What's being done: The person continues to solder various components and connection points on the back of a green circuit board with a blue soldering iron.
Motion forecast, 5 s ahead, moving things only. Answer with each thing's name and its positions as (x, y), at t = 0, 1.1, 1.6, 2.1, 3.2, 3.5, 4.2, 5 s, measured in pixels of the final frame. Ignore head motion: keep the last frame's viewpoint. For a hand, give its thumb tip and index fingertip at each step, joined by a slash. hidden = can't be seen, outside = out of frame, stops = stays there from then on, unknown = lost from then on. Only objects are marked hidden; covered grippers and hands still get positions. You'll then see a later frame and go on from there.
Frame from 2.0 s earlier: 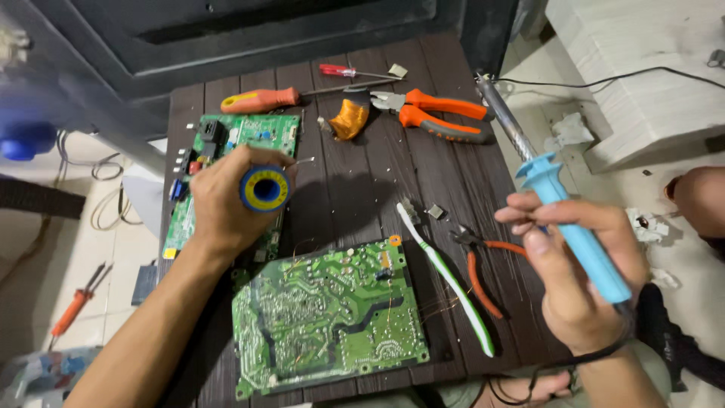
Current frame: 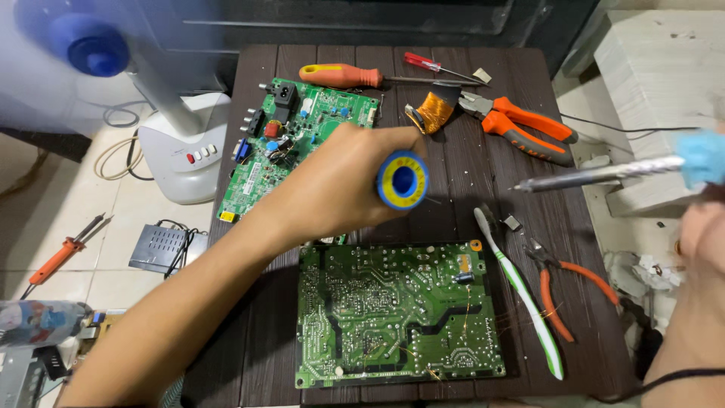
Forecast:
blue soldering iron: (700, 161) (543, 112) (560, 109) (585, 107) (601, 216) (594, 215) (582, 221) (574, 220)
blue solder spool with yellow label: (402, 181) (431, 155) (433, 175) (423, 160) (422, 224) (418, 228) stops
left hand: (402, 202)/(420, 175) (450, 189)/(471, 139) (445, 208)/(469, 168) (466, 186)/(462, 173) (402, 238)/(391, 214) (399, 234)/(392, 217) (394, 233)/(390, 218) (390, 232)/(387, 219)
right hand: (724, 145)/(688, 165) (491, 178)/(564, 143) (503, 173)/(592, 132) (520, 170)/(622, 138) (689, 176)/(652, 205) (679, 177)/(642, 206) (664, 185)/(630, 220) (645, 184)/(620, 210)

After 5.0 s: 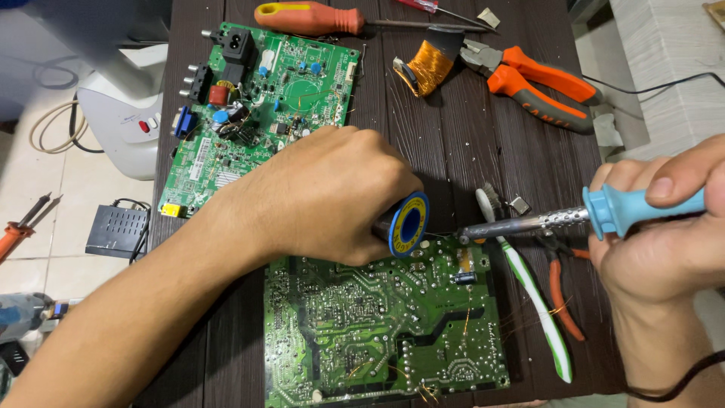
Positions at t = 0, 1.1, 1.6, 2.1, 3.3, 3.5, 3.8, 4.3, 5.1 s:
blue soldering iron: (605, 211) (602, 212) (601, 214) (603, 214) (600, 213) (600, 214) (600, 214) (606, 213) (632, 204)
blue solder spool with yellow label: (404, 223) (408, 225) (411, 226) (414, 229) (418, 230) (421, 231) (423, 229) (426, 228) (428, 220)
left hand: (376, 227)/(371, 211) (384, 229)/(377, 211) (387, 229)/(379, 213) (391, 231)/(385, 212) (397, 233)/(391, 214) (400, 236)/(394, 214) (401, 235)/(399, 215) (406, 232)/(401, 211) (409, 224)/(400, 208)
right hand: (713, 170)/(668, 200) (711, 170)/(664, 199) (707, 171)/(664, 201) (706, 174)/(665, 199) (698, 185)/(660, 197) (703, 187)/(660, 197) (708, 192)/(660, 196) (713, 203)/(668, 198) outside/(696, 186)

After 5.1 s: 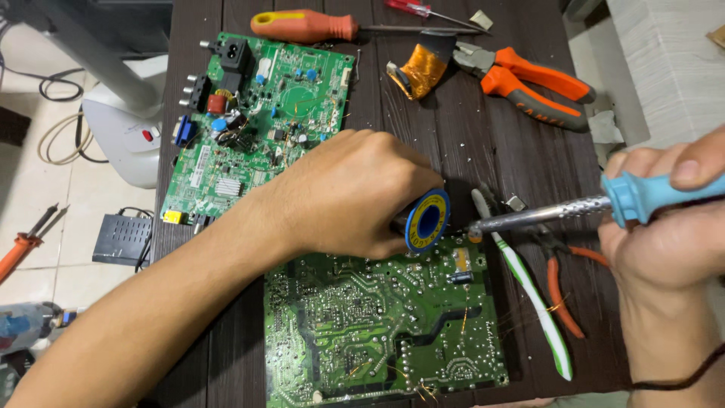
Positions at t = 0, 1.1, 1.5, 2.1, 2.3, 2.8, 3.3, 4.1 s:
blue soldering iron: (625, 199) (699, 74) (610, 93) (691, 76) (672, 86) (657, 81) (695, 168) (617, 207)
blue solder spool with yellow label: (424, 220) (401, 114) (457, 164) (431, 103) (414, 111) (388, 102) (377, 127) (391, 172)
left hand: (405, 225)/(396, 209) (456, 129)/(454, 108) (495, 181)/(494, 149) (444, 146)/(467, 107) (481, 162)/(453, 133) (452, 131)/(416, 94) (401, 158)/(395, 117) (384, 202)/(420, 158)
right hand: (721, 161)/(689, 180) (633, 151)/(723, 115) (521, 168)/(635, 134) (565, 149)/(722, 123) (556, 159)/(706, 130) (602, 136)/(694, 109) outside/(719, 198) (683, 175)/(675, 193)

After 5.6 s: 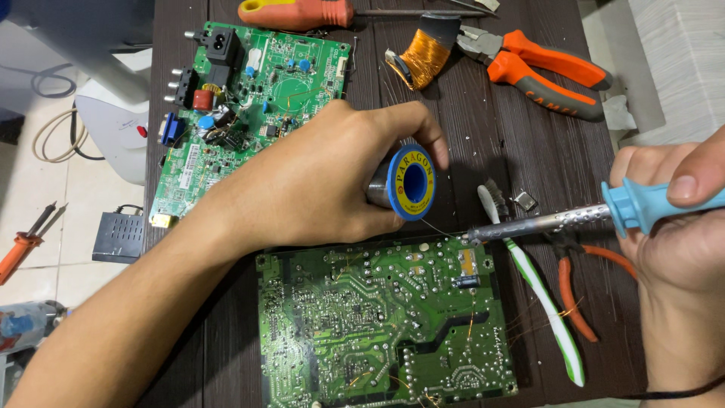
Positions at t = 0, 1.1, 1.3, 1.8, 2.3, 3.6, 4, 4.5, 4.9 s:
blue solder spool with yellow label: (407, 182) (420, 187) (420, 188) (422, 189) (424, 190) (432, 195) (437, 199) (437, 198) (431, 190)
left hand: (394, 215)/(437, 163) (404, 215)/(450, 170) (405, 217)/(451, 169) (408, 218)/(452, 170) (407, 216)/(453, 171) (426, 220)/(461, 175) (418, 229)/(466, 178) (419, 224)/(465, 179) (418, 214)/(462, 171)

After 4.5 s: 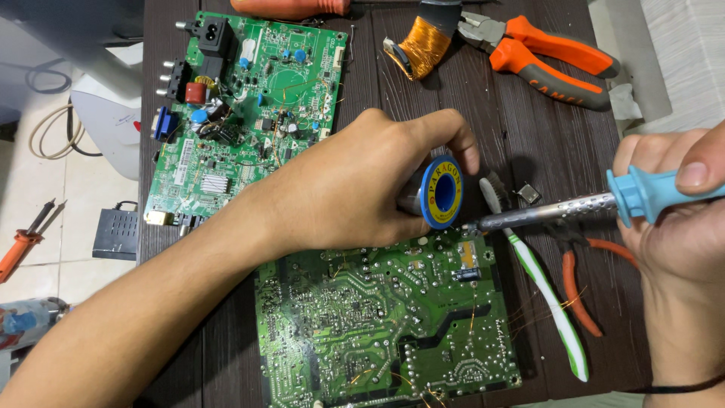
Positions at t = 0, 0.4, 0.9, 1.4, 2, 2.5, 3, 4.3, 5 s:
blue soldering iron: (629, 196) (640, 194) (671, 183) outside (708, 3) outside outside outside (668, 15)
blue solder spool with yellow label: (437, 192) (432, 184) (417, 166) (391, 110) (387, 96) (397, 109) (405, 114) (353, 69) (336, 79)
left hand: (419, 219)/(467, 172) (418, 208)/(463, 164) (406, 193)/(449, 140) (413, 142)/(426, 94) (464, 123)/(429, 95) (483, 143)/(446, 103) (480, 152)/(462, 101) (404, 100)/(409, 57) (429, 119)/(383, 79)
right hand: (703, 154)/(694, 181) (705, 158)/(703, 186) outside outside (557, 150)/(713, 69) (527, 117)/(718, 43) (508, 126)/(685, 38) (569, 102)/(715, 32) (564, 125)/(705, 47)

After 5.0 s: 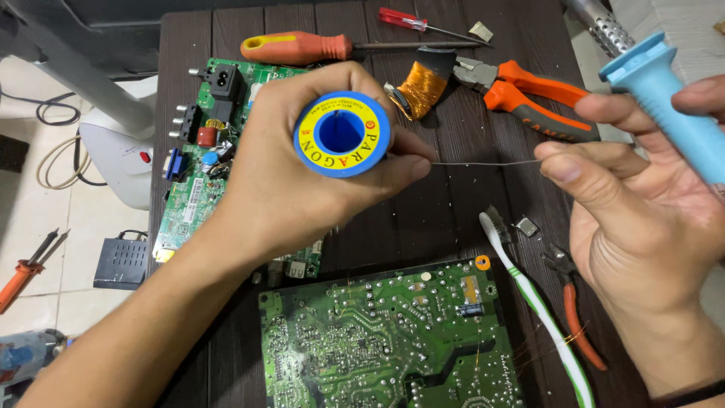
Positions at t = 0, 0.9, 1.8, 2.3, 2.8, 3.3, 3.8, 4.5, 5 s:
blue soldering iron: (642, 69) (701, 170) (570, 226) (553, 222) (544, 222) stops
blue solder spool with yellow label: (342, 135) (319, 210) (321, 212) (311, 206) (306, 204) (315, 207) (325, 209) (336, 214) (346, 218)
left hand: (428, 168)/(385, 136) (357, 262)/(331, 234) (330, 258)/(317, 226) (318, 243)/(294, 224) (314, 246)/(291, 220) (320, 252)/(301, 221) (326, 251)/(312, 219) (340, 255)/(329, 221) (338, 253)/(338, 230)
right hand: (555, 163)/(679, 99) (715, 204)/(711, 208) (672, 150)/(622, 207) (647, 150)/(601, 204) (636, 151)/(592, 203) (634, 152)/(590, 204) (633, 152)/(591, 205) (627, 151)/(586, 205) (627, 151)/(586, 204)

